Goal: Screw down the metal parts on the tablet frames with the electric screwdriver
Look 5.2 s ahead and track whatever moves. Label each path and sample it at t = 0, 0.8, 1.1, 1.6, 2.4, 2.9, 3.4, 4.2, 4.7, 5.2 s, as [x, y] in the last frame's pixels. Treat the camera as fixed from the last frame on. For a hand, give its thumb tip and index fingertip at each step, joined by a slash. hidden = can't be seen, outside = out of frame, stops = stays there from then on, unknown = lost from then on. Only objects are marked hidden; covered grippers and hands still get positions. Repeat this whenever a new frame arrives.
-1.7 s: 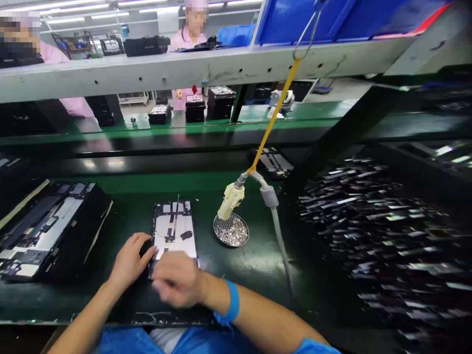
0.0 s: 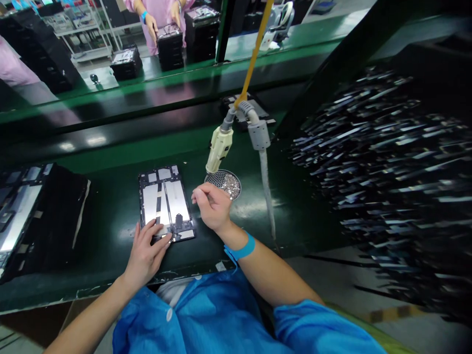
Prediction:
cream electric screwdriver: [219, 148] [221, 155] [216, 159] [214, 160] [213, 158] [218, 150] [228, 147] [226, 147] [220, 151] [226, 148]
black tablet frame with silver plate: [165, 203] [173, 177] stops
left hand: [161, 243]/[172, 237] [177, 207]/[181, 203] stops
right hand: [198, 192]/[194, 198] [207, 160]/[212, 151] [204, 164]/[210, 156] [205, 165]/[210, 157] [204, 165]/[211, 153] [201, 169]/[208, 169] [207, 174]/[214, 171] [211, 162]/[213, 156] [207, 159]/[214, 150] [203, 172]/[210, 166]

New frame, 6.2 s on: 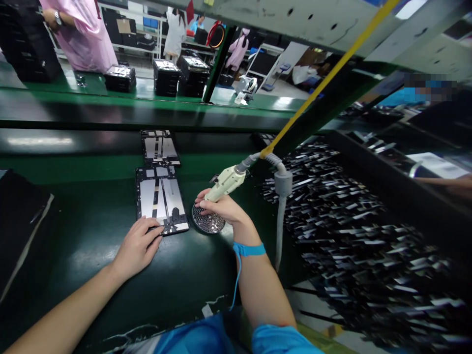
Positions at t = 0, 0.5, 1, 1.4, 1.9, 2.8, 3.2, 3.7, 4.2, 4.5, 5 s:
cream electric screwdriver: [228, 182] [228, 179] [231, 181] [230, 183] [226, 182] [220, 198] [196, 207] [186, 215] [228, 188] [224, 189] [221, 191]
right hand: [198, 203]/[199, 198] [200, 202]/[200, 198] [203, 197]/[203, 191] [206, 191]/[210, 184] [206, 185]/[212, 176] [194, 200]/[198, 189] [170, 214]/[174, 202] [162, 222]/[164, 213] [207, 190]/[211, 185] [203, 192]/[205, 187] [200, 193]/[204, 188]

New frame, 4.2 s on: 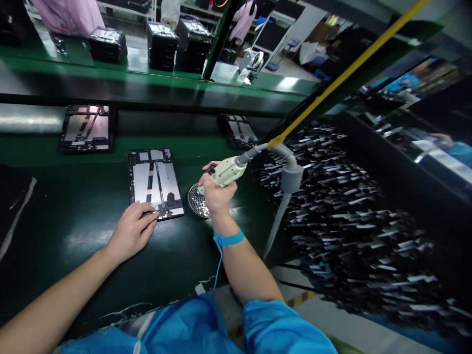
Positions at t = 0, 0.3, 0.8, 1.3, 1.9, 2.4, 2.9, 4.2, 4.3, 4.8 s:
cream electric screwdriver: [227, 171] [223, 173] [220, 174] [221, 173] [187, 192] [183, 195] [202, 191] [209, 174] [211, 169] [205, 172]
black tablet frame with silver plate: [156, 184] [156, 184] [156, 184] [156, 184] [156, 184] [156, 184] [149, 164] [68, 130] stops
black tablet frame with silver plate: [87, 128] [87, 128] [87, 128] [87, 128] [87, 128] [87, 128] [87, 128] [36, 112] [72, 126] [148, 248]
left hand: [153, 221]/[161, 216] [153, 222]/[161, 216] [153, 222]/[160, 216] [153, 222]/[161, 216] [156, 222]/[162, 209] [156, 221]/[161, 211] [155, 193]/[158, 182] [63, 128]/[70, 130] [89, 146]/[95, 154] [155, 283]/[156, 273]
right hand: [205, 174]/[209, 168] [200, 176]/[203, 171] [197, 177]/[202, 172] [198, 177]/[202, 171] [155, 201]/[157, 188] [152, 203]/[156, 192] [169, 195]/[173, 183] [184, 177]/[188, 173] [186, 177]/[191, 170] [189, 179]/[193, 170]

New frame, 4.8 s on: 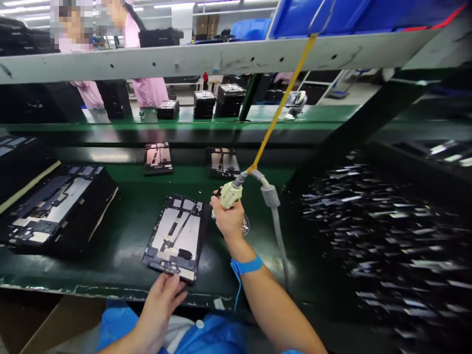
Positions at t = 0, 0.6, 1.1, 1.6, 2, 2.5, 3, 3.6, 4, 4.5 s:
cream electric screwdriver: [231, 195] [238, 184] [238, 184] [238, 184] [238, 184] [238, 184] [227, 183] [246, 200] [245, 200] [252, 203]
black tablet frame with silver plate: [177, 236] [185, 239] [188, 232] [187, 228] [188, 227] [188, 228] [191, 211] [192, 205] stops
left hand: [179, 274]/[181, 274] [160, 276]/[166, 248] [167, 260]/[170, 248] [178, 253]/[184, 256] [177, 266]/[188, 265] [178, 266]/[190, 264] [188, 242]/[193, 238] [189, 234]/[194, 232] stops
right hand: [213, 196]/[218, 191] [199, 294]/[203, 265] [201, 278]/[206, 256] [205, 261]/[207, 253] [205, 258]/[208, 253] [207, 257]/[209, 253] [214, 177]/[218, 175] [224, 196]/[230, 190] stops

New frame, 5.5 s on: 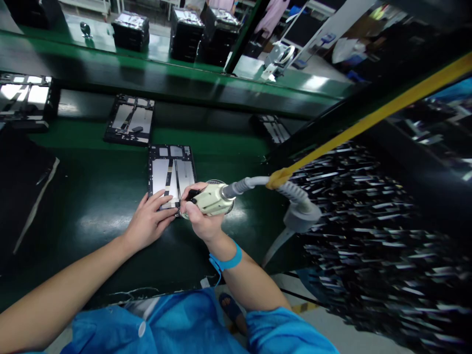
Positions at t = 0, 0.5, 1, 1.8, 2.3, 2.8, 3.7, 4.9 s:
cream electric screwdriver: [214, 200] [250, 176] [247, 177] [190, 197] [182, 197] [182, 197] [183, 201] [182, 202]
right hand: [184, 203]/[190, 190] [218, 173]/[223, 168] [213, 175]/[219, 169] [189, 198]/[197, 185] [184, 197]/[190, 184] [184, 196]/[192, 185] [188, 198]/[197, 185] [187, 200]/[196, 188]

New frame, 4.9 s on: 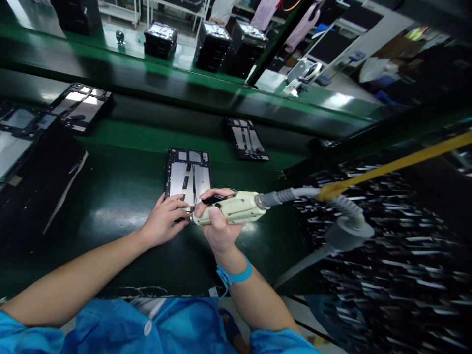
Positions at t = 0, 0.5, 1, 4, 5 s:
cream electric screwdriver: [237, 207] [240, 207] [241, 205] [261, 192] [252, 186]
black tablet frame with silver plate: [80, 106] [80, 106] [80, 106] [110, 49] outside
left hand: [185, 220]/[189, 220] [185, 219]/[188, 220] [185, 220]/[190, 214] [89, 60]/[88, 65] outside
right hand: [209, 206]/[219, 195] [210, 206]/[220, 193] [213, 201]/[223, 191] [248, 191]/[240, 185] [235, 188]/[232, 185]

